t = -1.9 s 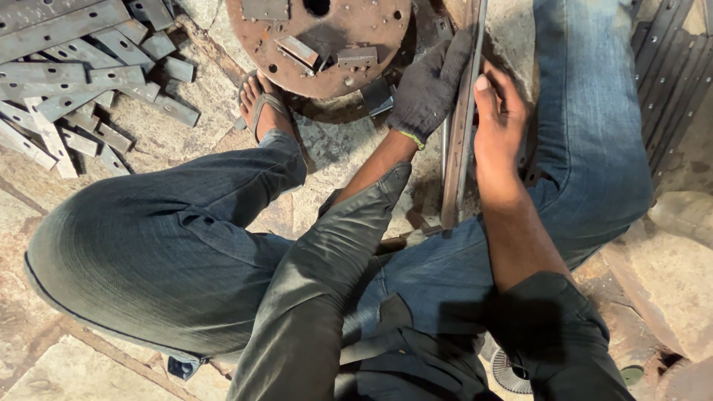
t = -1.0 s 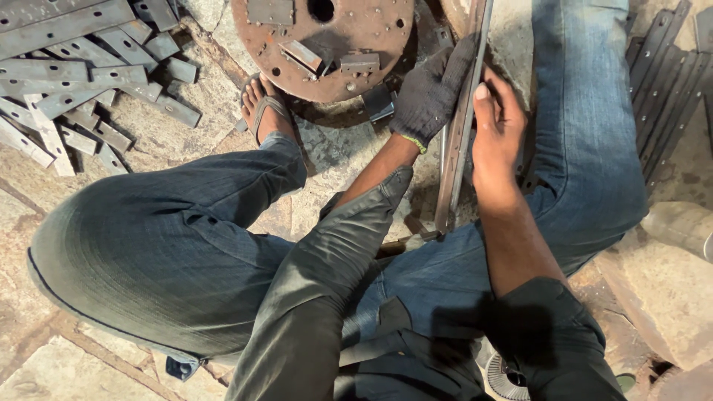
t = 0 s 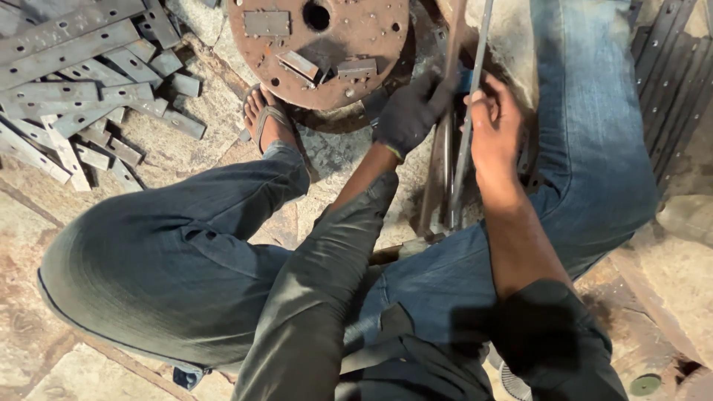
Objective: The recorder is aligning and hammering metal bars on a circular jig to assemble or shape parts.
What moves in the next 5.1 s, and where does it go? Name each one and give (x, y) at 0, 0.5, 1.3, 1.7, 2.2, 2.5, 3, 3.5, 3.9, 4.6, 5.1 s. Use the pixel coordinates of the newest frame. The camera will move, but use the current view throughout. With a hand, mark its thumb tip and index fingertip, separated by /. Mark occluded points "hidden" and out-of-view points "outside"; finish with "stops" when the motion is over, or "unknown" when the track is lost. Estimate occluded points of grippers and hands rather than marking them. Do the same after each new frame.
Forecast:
grey flat steel bar with holes: (469, 114) (478, 107) (439, 25) (447, 7) outside (461, 1) (459, 13) (451, 12) (453, 14) outside (457, 5)
rusty brown straight bar: (444, 106) (399, 146) (397, 124) stops
blue-headed hammer with steel handle: (449, 131) (449, 131) (449, 131) (444, 141) (479, 76) outside (503, 1) outside outside outside (496, 7)
left hand: (452, 82)/(445, 86) (407, 138)/(394, 145) (428, 74)/(431, 90) (449, 15)/(448, 32) (449, 2)/(442, 24) outside/(450, 16) (448, 33)/(441, 54) (426, 69)/(422, 99) (431, 65)/(425, 97) (458, 0)/(448, 27) (460, 7)/(444, 34)
right hand: (476, 95)/(479, 76) (487, 97)/(491, 79) (449, 90)/(464, 89) (434, 148)/(447, 147) (461, 90)/(463, 100) outside/(503, 13) outside/(505, 12) outside outside outside/(495, 18) (486, 12)/(499, 30)

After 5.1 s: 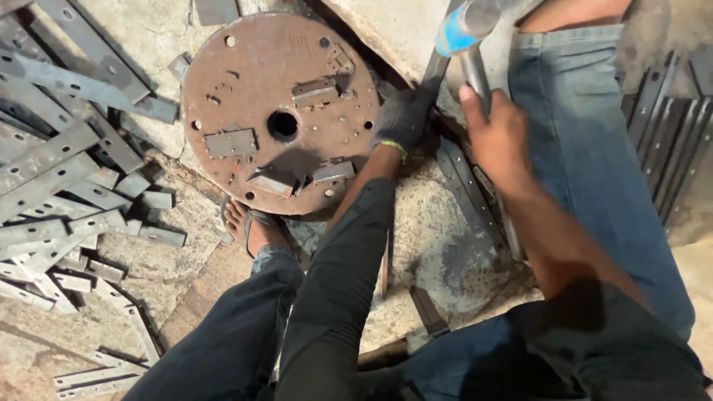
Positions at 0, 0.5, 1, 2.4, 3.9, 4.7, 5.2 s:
grey flat steel bar with holes: (435, 71) (435, 79) (437, 99) (445, 81) (435, 139) (430, 169) (454, 163)
blue-headed hammer with steel handle: (478, 84) (504, 65) (491, 68) (484, 111) (492, 67) (476, 97) (476, 97)
left hand: (438, 80)/(423, 96) (415, 167)/(422, 152) (419, 181)/(414, 206) (443, 94)/(434, 101) (423, 233)/(411, 251) (438, 261)/(422, 271) (418, 223)/(403, 219)
right hand: (468, 94)/(483, 104) (481, 74)/(492, 89) (473, 62)/(480, 77) (465, 112)/(476, 124) (481, 51)/(490, 74) (425, 148)/(454, 125) (450, 162)/(447, 146)

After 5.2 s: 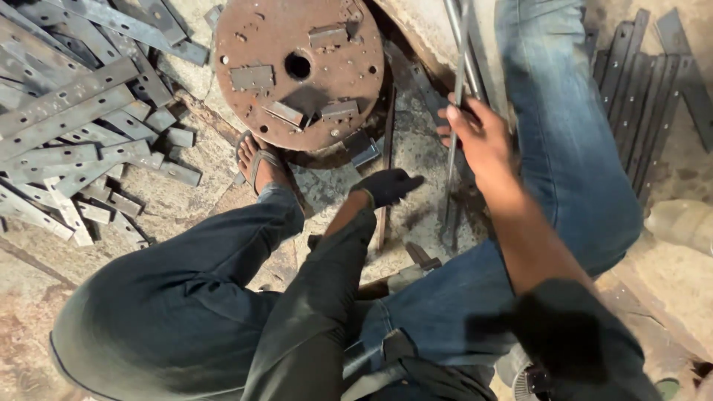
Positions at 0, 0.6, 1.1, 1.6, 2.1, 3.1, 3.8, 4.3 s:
grey flat steel bar with holes: (456, 117) (482, 152) (481, 131) (478, 125) (473, 125) (472, 137) (473, 135) (492, 126)
rusty brown straight bar: (387, 162) (411, 160) (468, 171) (497, 194) (484, 181) (467, 185) (467, 185) (456, 190)
left hand: (422, 190)/(408, 192) (412, 172)/(400, 166) (445, 139)/(436, 128) (477, 137)/(471, 104) (469, 130)/(465, 102) (464, 125)/(467, 102) (465, 126)/(466, 103) (455, 116)/(457, 101)
right hand: (451, 113)/(450, 103) (486, 148)/(483, 132) (481, 133)/(474, 123) (477, 126)/(477, 118) (475, 126)/(478, 113) (474, 126)/(476, 108) (473, 127)/(476, 109) (495, 124)/(494, 108)

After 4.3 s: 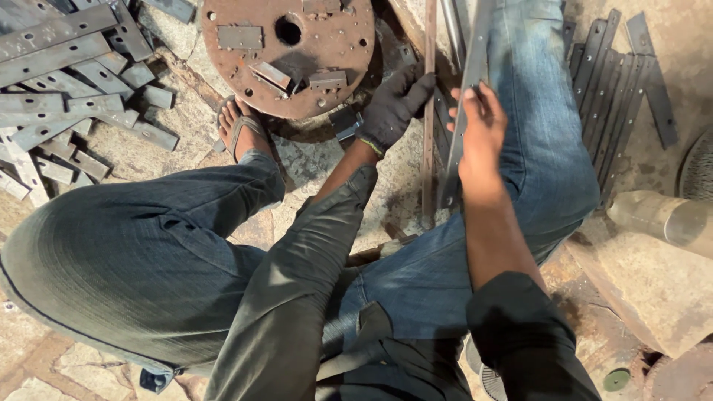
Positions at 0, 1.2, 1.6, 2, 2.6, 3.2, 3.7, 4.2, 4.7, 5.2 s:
grey flat steel bar with holes: (466, 100) (446, 103) (442, 109) (439, 111) (441, 115) (440, 119) (440, 119) (441, 117) (439, 119) (452, 96)
rusty brown straight bar: (429, 109) (434, 104) (429, 107) (425, 110) (424, 112) (422, 113) (421, 112) (424, 112) (417, 113) (400, 110)
left hand: (432, 80)/(435, 71) (433, 95)/(445, 78) (438, 90)/(440, 75) (438, 87)/(439, 78) (438, 87)/(436, 76) (436, 88)/(434, 77) (437, 87)/(435, 80) (437, 89)/(435, 74) (436, 89)/(435, 75) (423, 103)/(418, 88)
right hand: (468, 97)/(468, 83) (449, 93)/(446, 81) (448, 93)/(444, 83) (444, 96)/(443, 86) (447, 93)/(445, 85) (445, 94)/(443, 85) (446, 95)/(450, 87) (443, 95)/(444, 83) (444, 94)/(441, 86) (442, 102)/(446, 90)

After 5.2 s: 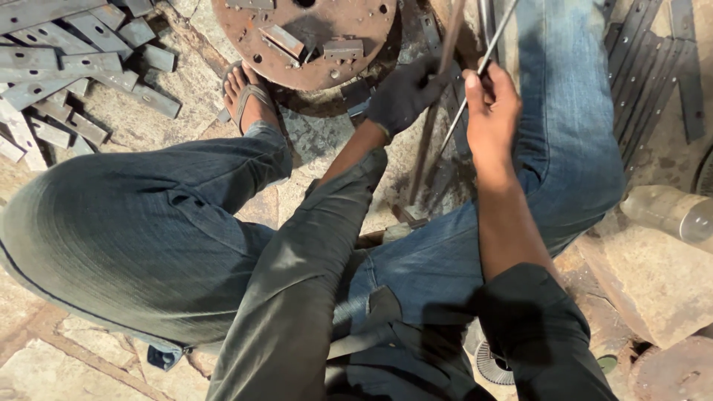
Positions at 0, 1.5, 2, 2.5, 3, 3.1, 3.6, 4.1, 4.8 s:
grey flat steel bar with holes: (479, 74) (429, 39) (433, 14) (440, 1) (438, 24) (438, 25) (428, 24) (430, 19) (434, 7)
rusty brown straight bar: (437, 91) (397, 69) stops
blue-headed hammer with steel handle: (487, 25) outside outside outside outside outside outside outside outside
left hand: (448, 80)/(442, 62) (403, 95)/(408, 107) (422, 39)/(418, 57) (435, 14)/(432, 34) (419, 66)/(406, 80) (417, 74)/(412, 97) (405, 81)/(405, 102) (417, 50)/(407, 69) (422, 39)/(411, 59)
right hand: (468, 79)/(473, 66) (480, 52)/(501, 37) (503, 30)/(494, 47) (495, 31)/(497, 46) (483, 51)/(491, 69) (488, 61)/(491, 77) (485, 40)/(488, 62) (473, 65)/(479, 81) (483, 41)/(484, 66)

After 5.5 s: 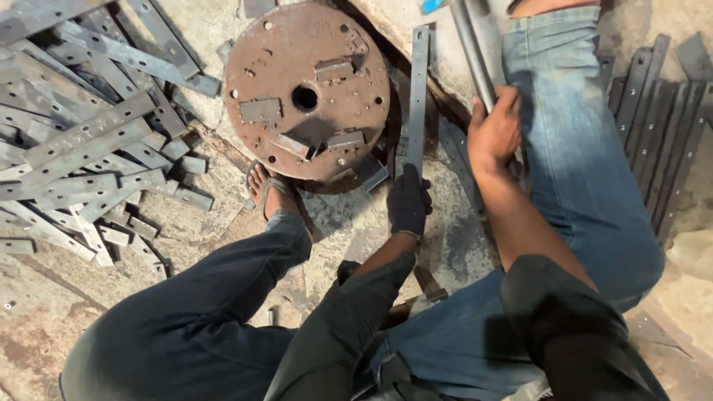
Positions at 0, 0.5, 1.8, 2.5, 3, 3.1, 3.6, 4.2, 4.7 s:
grey flat steel bar with holes: (417, 117) (448, 102) (405, 87) (429, 84) (428, 91) (426, 82) (426, 95) (439, 81) (433, 82)
blue-headed hammer with steel handle: (474, 56) (459, 55) (469, 54) (462, 67) (471, 65) (475, 56) (486, 63) (505, 55) (480, 56)
left hand: (408, 165)/(424, 182) (448, 127)/(475, 141) (407, 139)/(411, 145) (424, 122)/(422, 134) (421, 141)/(426, 156) (418, 139)/(421, 155) (404, 150)/(428, 165) (429, 140)/(428, 147) (426, 130)/(426, 150)
right hand: (476, 98)/(502, 92) (430, 118)/(444, 79) (468, 111)/(485, 100) (460, 124)/(473, 135) (466, 119)/(471, 138) (470, 116)/(471, 136) (482, 108)/(484, 131) (493, 109)/(487, 129) (476, 110)/(477, 129)

